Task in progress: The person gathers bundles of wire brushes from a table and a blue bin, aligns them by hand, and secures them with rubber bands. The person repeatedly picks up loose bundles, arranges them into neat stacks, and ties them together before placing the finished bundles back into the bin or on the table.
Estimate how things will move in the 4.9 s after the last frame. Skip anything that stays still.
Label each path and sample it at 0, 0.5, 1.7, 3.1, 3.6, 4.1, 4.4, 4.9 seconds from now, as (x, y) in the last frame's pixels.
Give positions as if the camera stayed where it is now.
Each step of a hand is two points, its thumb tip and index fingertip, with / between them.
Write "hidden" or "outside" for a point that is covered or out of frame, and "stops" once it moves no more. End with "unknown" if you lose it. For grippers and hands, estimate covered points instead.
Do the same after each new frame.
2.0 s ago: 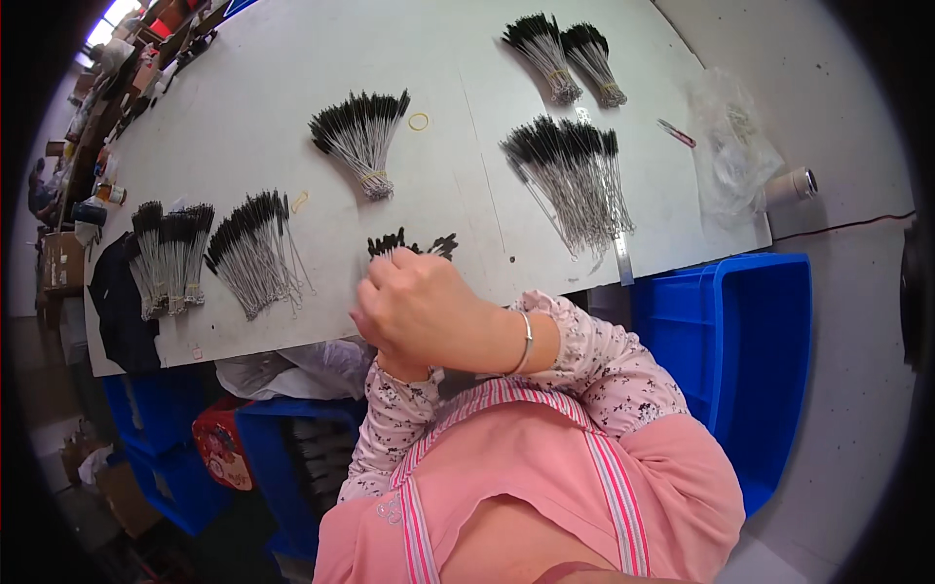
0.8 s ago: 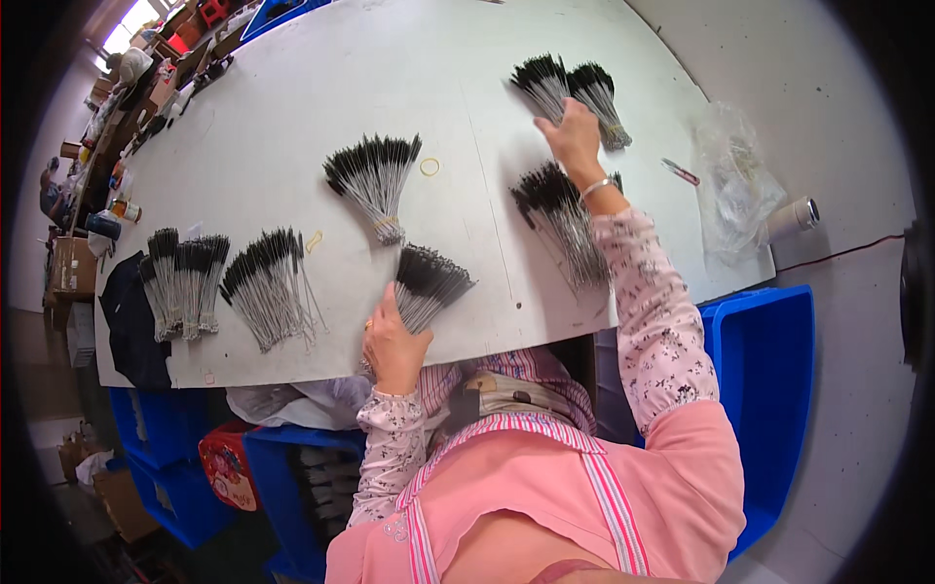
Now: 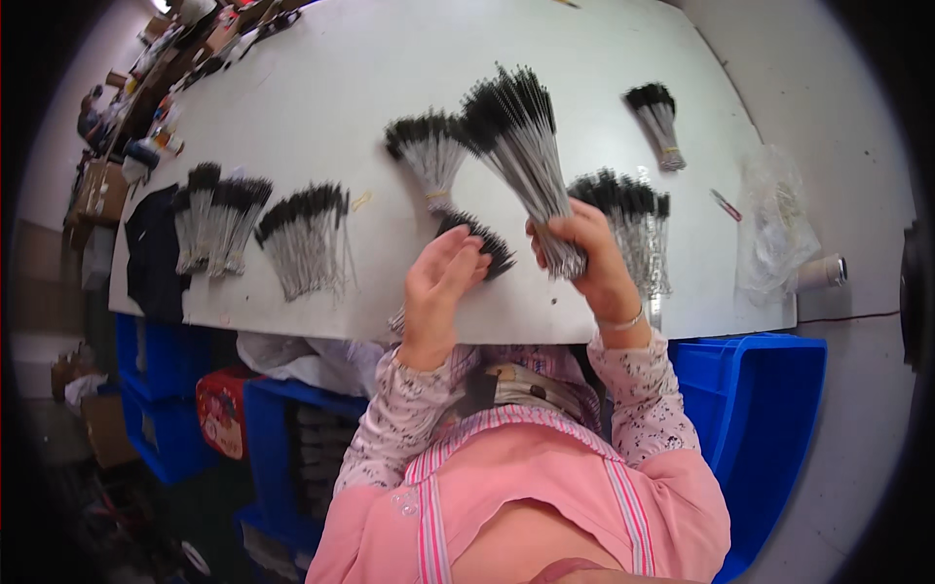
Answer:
banded bundle of black wire brushes: (529, 164) (458, 257) (566, 97) (524, 121) stops
banded bundle of black wire brushes: (430, 158) (430, 158) (430, 158) (430, 158) (430, 158) (449, 116) (387, 111) (302, 335)
left hand: (470, 251)/(461, 230) (466, 280)/(460, 256) (443, 338)/(433, 312) (436, 356)/(430, 347) (427, 363)/(420, 351) (417, 370)/(410, 360) (412, 372)/(404, 359) (338, 388)/(325, 339)
right hand: (557, 222)/(537, 217) (493, 322)/(492, 271) (554, 138)/(571, 133) unknown

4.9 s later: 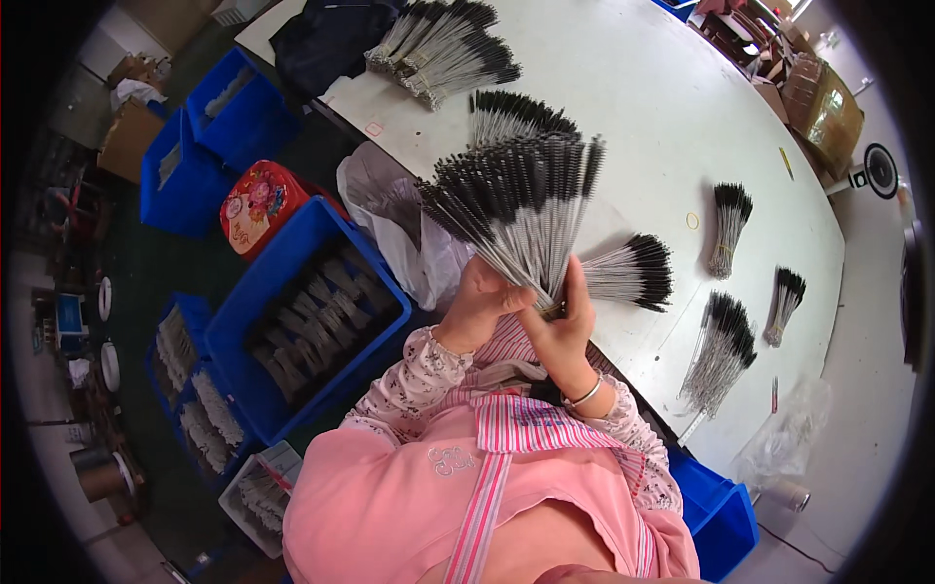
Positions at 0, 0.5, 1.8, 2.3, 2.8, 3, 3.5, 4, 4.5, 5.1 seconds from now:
banded bundle of black wire brushes: (522, 216) (490, 246) (583, 236) (610, 242) (627, 245) (631, 246) (634, 252) (640, 255) (641, 255) (642, 264)
left hand: (533, 290)/(535, 238) (497, 289)/(508, 251) (570, 257)/(578, 226) (590, 250)/(599, 229) (615, 256)/(623, 234) (621, 263)/(629, 240) (621, 260)/(629, 239) (626, 260)/(635, 243) (632, 258)/(639, 240) (638, 259)/(645, 248)
right hand: (522, 295)/(567, 250) (523, 292)/(536, 265) (621, 261)/(620, 259) (646, 259)/(640, 257) (659, 261)/(652, 254) (654, 261)/(650, 254) (658, 258)/(655, 250) (663, 259)/(661, 250) stops

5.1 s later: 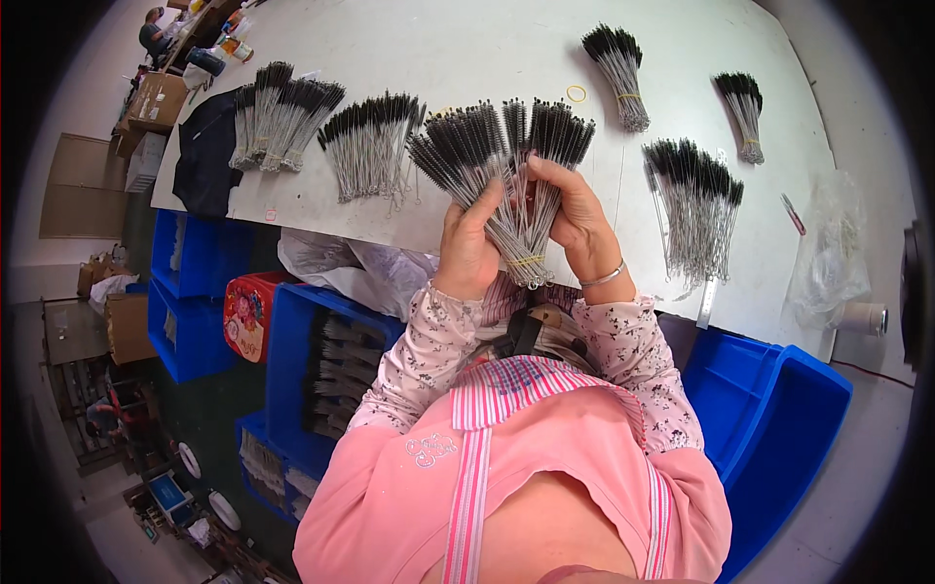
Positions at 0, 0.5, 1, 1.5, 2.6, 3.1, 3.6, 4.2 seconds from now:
banded bundle of black wire brushes: (504, 182) (505, 185) (503, 188) (520, 174) (510, 186) (439, 169) (410, 197) (303, 304)
left hand: (494, 182)/(501, 165) (496, 188)/(491, 162) (495, 189)/(486, 160) (474, 182)/(478, 168) (516, 224)/(496, 174) (469, 200)/(476, 161) (460, 208)/(465, 186) (335, 314)/(337, 299)
right hand: (534, 161)/(526, 159) (533, 163)/(520, 158) (531, 165)/(513, 164) (546, 154)/(527, 152) (537, 158)/(520, 152) (529, 195)/(539, 139) (505, 311)/(486, 196) (375, 360)/(364, 317)

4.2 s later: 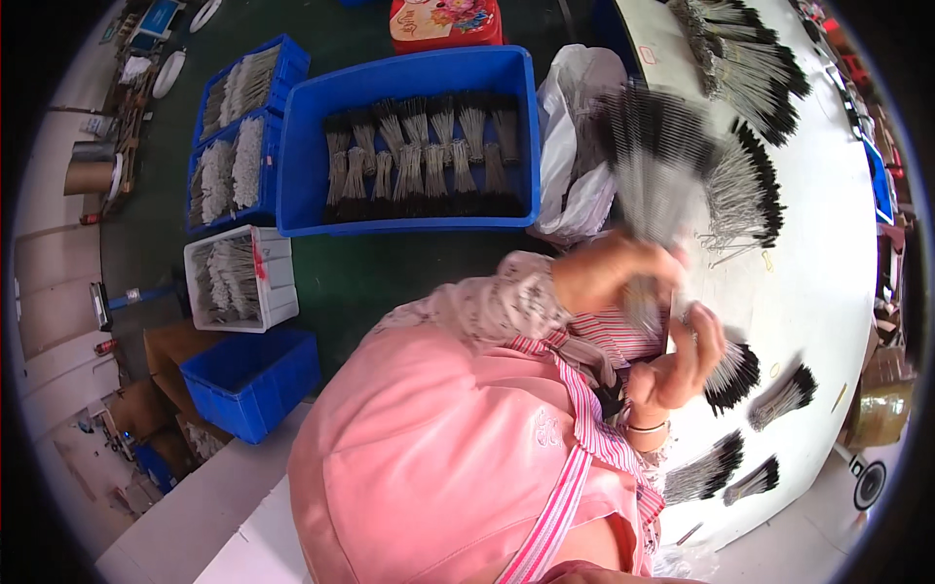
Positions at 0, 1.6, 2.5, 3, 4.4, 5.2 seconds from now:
banded bundle of black wire brushes: (726, 368) (726, 368) (726, 368) (717, 359) (745, 347) (740, 342)
banded bundle of black wire brushes: (782, 397) (782, 397) (785, 394) (783, 420) stops
banded bundle of black wire brushes: (653, 197) (476, 127) hidden hidden hidden hidden
left hand: (666, 269)/(675, 260) (487, 145)/(473, 149) (734, 280)/(738, 259) (688, 359)/(730, 349) (732, 367)/(753, 343) (729, 347)/(744, 326)
right hand: (648, 362)/(679, 323) (595, 329)/(605, 316) (764, 387)/(765, 403) (761, 425)/(755, 419) (731, 378)/(728, 373) (739, 388)/(733, 381)

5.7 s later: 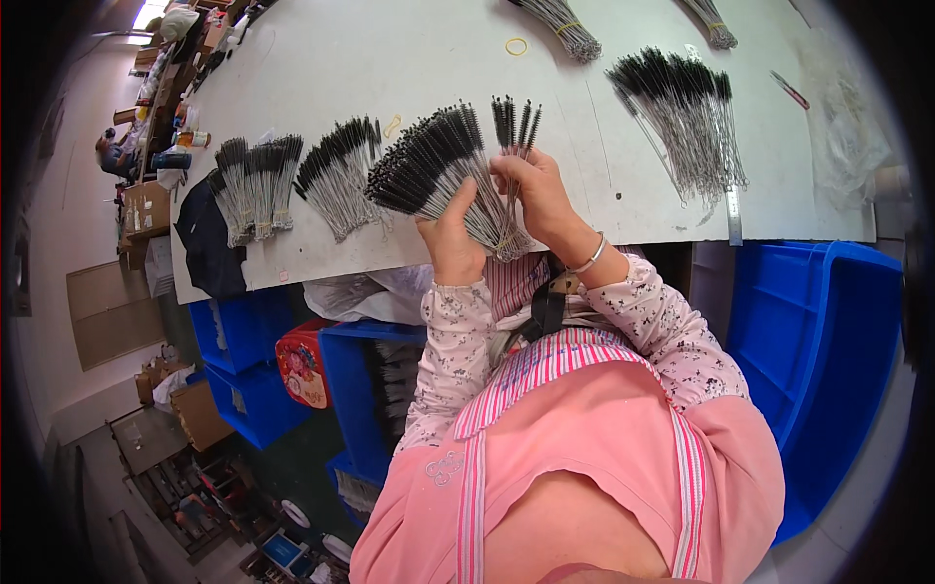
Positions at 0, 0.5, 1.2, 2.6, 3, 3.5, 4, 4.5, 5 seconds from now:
banded bundle of black wire brushes: (453, 175) (473, 172) (482, 172) (492, 169) (487, 165) (492, 164) (501, 162) (508, 162) (510, 161)
left hand: (474, 181)/(444, 161) (481, 180)/(452, 160) (480, 179)/(460, 159) (476, 169)/(457, 147) (471, 175)/(451, 150) (469, 167)/(456, 152) (472, 168)/(465, 150) (463, 180)/(464, 155) (463, 169)/(459, 166)
right hand: (491, 160)/(494, 161) (501, 151)/(498, 149) (506, 147)/(497, 146) (529, 117)/(498, 124) (538, 108)/(499, 116) (548, 110)/(508, 119) (557, 109)/(515, 112) (567, 108)/(527, 110) (565, 115)/(530, 114)

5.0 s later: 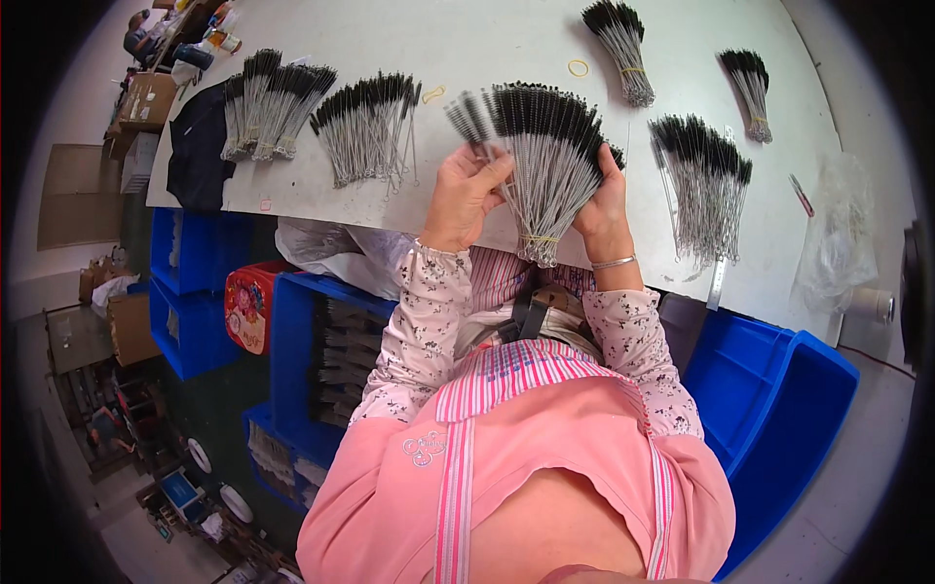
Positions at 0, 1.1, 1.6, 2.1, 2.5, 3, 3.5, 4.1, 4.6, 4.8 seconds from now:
banded bundle of black wire brushes: (541, 166) (529, 171) (527, 171) (524, 171) (524, 171) (526, 166) (547, 159) (367, 293) (328, 333) (335, 334)
left hand: (502, 157)/(498, 153) (509, 171)/(505, 145) (509, 169)/(505, 149) (480, 167)/(484, 157) (468, 173)/(481, 159) (472, 189)/(482, 148) (558, 227)/(546, 152) (393, 303)/(387, 285) (339, 329)/(342, 352) (364, 306)/(364, 317)
right hand: (602, 144)/(572, 132) (597, 139)/(560, 128) (595, 137)/(556, 127) (594, 139)/(558, 128) (596, 139)/(557, 128) (612, 141)/(566, 126) (624, 135)/(579, 117) (448, 167)/(440, 174) (445, 226)/(443, 228) (467, 233)/(465, 232)

